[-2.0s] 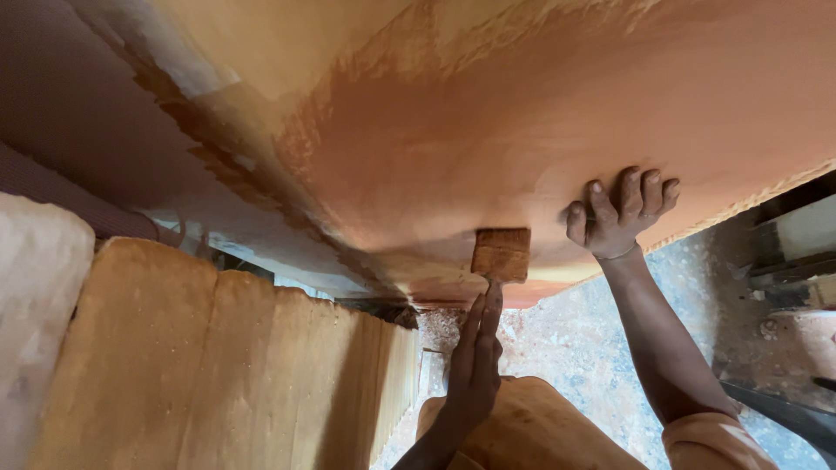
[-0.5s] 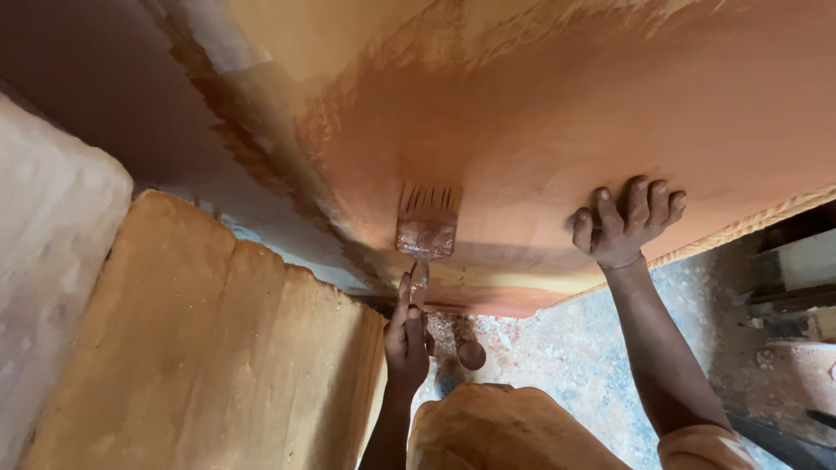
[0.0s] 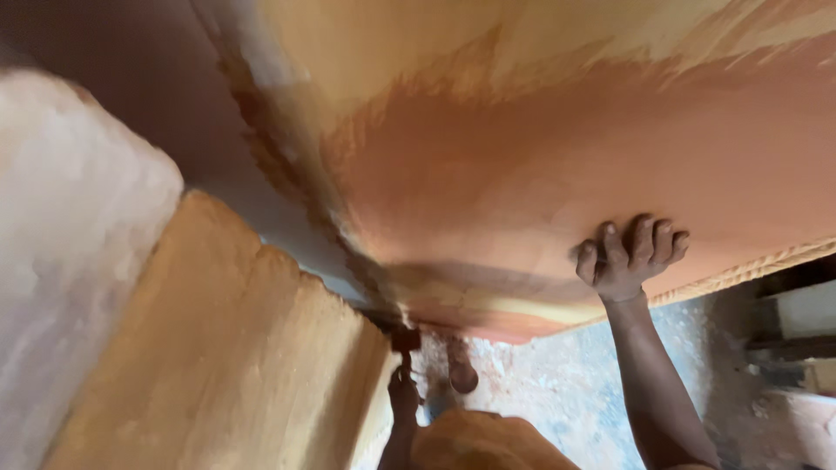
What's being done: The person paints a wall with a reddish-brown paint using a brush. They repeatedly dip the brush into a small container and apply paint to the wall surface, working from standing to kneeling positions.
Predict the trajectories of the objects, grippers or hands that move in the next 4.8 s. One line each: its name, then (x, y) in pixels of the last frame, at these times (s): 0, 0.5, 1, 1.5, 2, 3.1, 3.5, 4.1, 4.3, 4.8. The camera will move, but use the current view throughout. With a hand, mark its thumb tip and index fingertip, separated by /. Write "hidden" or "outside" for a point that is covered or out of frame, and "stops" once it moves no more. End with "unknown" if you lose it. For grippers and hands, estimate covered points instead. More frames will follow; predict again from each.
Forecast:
wide paint brush: (406, 347) (469, 311) (437, 316) (468, 307) (475, 292) (470, 309) (580, 312) (408, 311) (466, 304) (525, 307)
left hand: (410, 363)/(405, 343) (468, 362)/(463, 332) (434, 364)/(431, 332) (468, 361)/(457, 327) (457, 358)/(466, 328) (476, 364)/(468, 334) (565, 364)/(563, 334) (427, 348)/(410, 325) (476, 339)/(463, 310) (515, 366)/(521, 341)
right hand: (590, 245)/(609, 222) (591, 250)/(608, 228) (593, 251)/(611, 227) (593, 248)/(610, 224) (596, 247)/(616, 225) (643, 293)/(696, 272) (626, 305)/(667, 271) (636, 301)/(658, 271) (634, 303)/(655, 274) (629, 303)/(649, 278)

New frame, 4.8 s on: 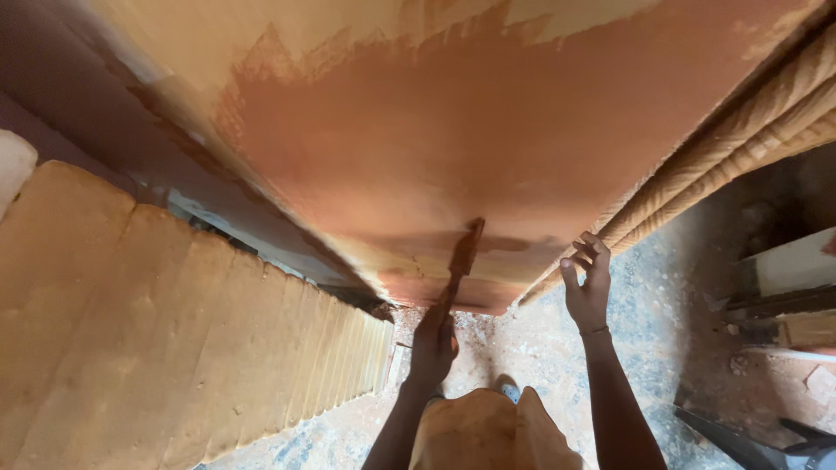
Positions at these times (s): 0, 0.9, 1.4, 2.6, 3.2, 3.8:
wide paint brush: (460, 265) (405, 257) (393, 275) (431, 297) (460, 255) (478, 269)
left hand: (450, 321)/(455, 297) (396, 310)/(392, 277) (393, 313)/(388, 285) (428, 327)/(424, 299) (453, 310)/(451, 279) (469, 313)/(466, 284)

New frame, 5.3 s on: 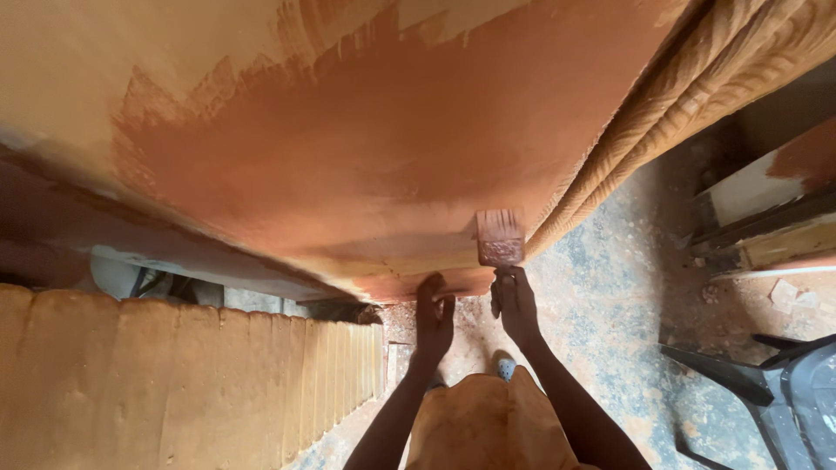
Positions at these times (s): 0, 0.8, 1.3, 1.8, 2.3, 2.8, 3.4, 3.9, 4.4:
wide paint brush: (502, 257) (559, 258) (521, 289) (445, 299) (564, 282) (518, 271) (458, 276) (523, 262) (564, 259)
left hand: (451, 297)/(440, 277) (447, 277)/(414, 246) (441, 273)/(404, 244) (443, 275)/(417, 245) (439, 273)/(419, 247) (433, 277)/(414, 250) (427, 274)/(399, 246) (423, 272)/(390, 243) (424, 270)/(392, 240)
right hand: (507, 276)/(495, 275) (553, 291)/(546, 290) (517, 294)/(513, 298) (456, 318)/(455, 291) (547, 304)/(562, 288) (510, 311)/(518, 290) (467, 322)/(470, 295) (512, 302)/(518, 286) (548, 305)/(564, 278)

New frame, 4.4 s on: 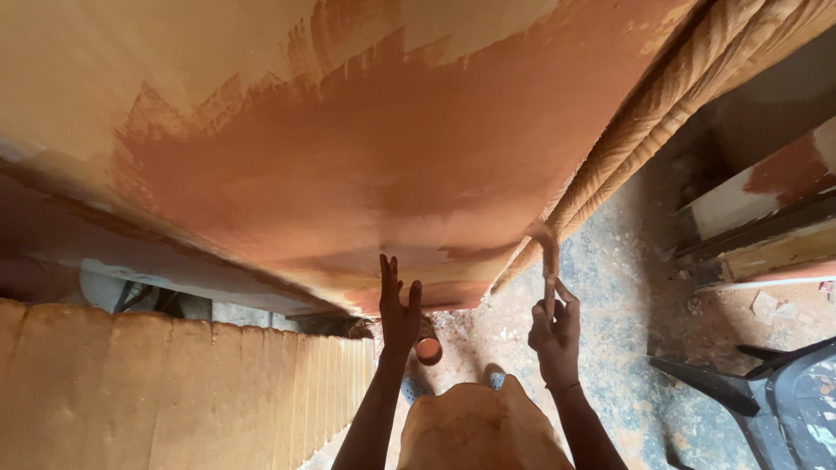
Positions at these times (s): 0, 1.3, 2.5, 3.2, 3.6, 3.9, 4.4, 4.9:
wide paint brush: (551, 265) (441, 271) (433, 330) (447, 333) (514, 287) (614, 243) (501, 313) (541, 262)
left hand: (417, 282)/(384, 254) (423, 281)/(388, 252) (618, 468)/(651, 461) (616, 429)/(647, 427) (404, 298)/(393, 274) (409, 284)/(401, 261) (400, 284)/(393, 263) (398, 282)/(393, 261)
right hand: (538, 310)/(553, 284) (479, 321)/(467, 306) (451, 358)/(439, 325) (454, 357)/(452, 329) (520, 320)/(524, 298) (599, 320)/(611, 282) (498, 335)/(502, 319) (557, 341)/(560, 301)

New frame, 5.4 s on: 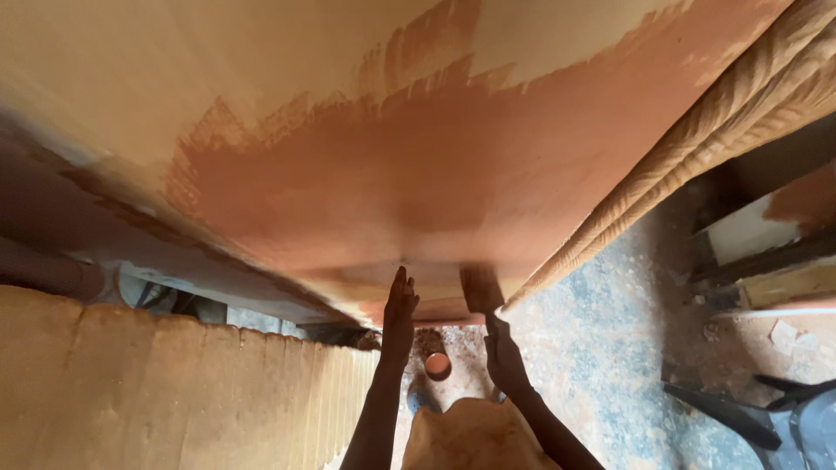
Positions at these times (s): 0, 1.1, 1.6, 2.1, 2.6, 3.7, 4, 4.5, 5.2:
wide paint brush: (486, 300) (468, 289) (462, 272) (452, 301) (460, 267) (528, 261) (510, 279) (513, 282) (423, 318)
left hand: (406, 289)/(401, 268) (399, 291)/(382, 260) (403, 294)/(380, 253) (392, 297)/(365, 258) (386, 290)/(361, 254) (390, 286)/(373, 249) (398, 283)/(379, 245) (411, 282)/(392, 247) (404, 284)/(382, 250)
right hand: (488, 333)/(495, 311) (468, 327)/(476, 302) (473, 352)/(480, 300) (461, 340)/(467, 316) (483, 343)/(481, 291) (527, 335)/(546, 297) (498, 326)/(498, 316) (526, 332)/(521, 319) (461, 359)/(460, 342)

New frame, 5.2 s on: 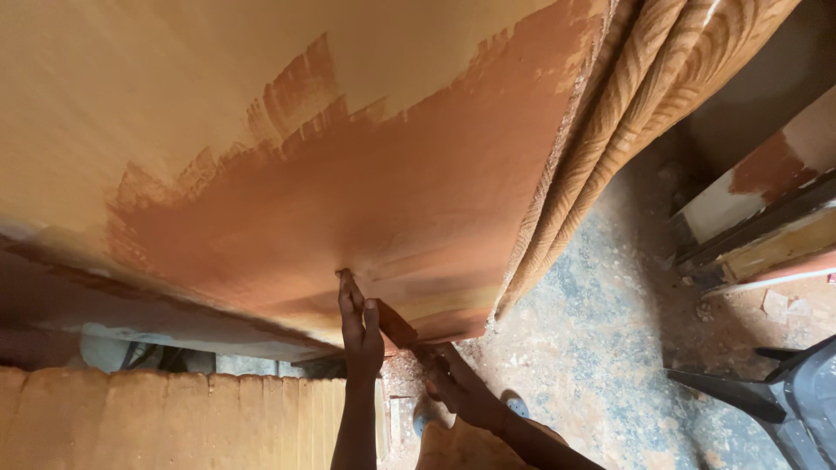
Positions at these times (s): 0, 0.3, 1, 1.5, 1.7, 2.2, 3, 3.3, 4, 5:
wide paint brush: (402, 333) (548, 271) (418, 310) (579, 248) (579, 239) (456, 258) (479, 245) (404, 272) (570, 205) (561, 230)
right hand: (445, 365)/(442, 350) (563, 321)/(563, 299) (455, 353)/(447, 327) (587, 297)/(585, 277) (567, 295)/(576, 272) (486, 323)/(476, 286) (485, 308)/(489, 281) (458, 329)/(444, 298) (560, 283)/(583, 244) (557, 301)/(562, 269)

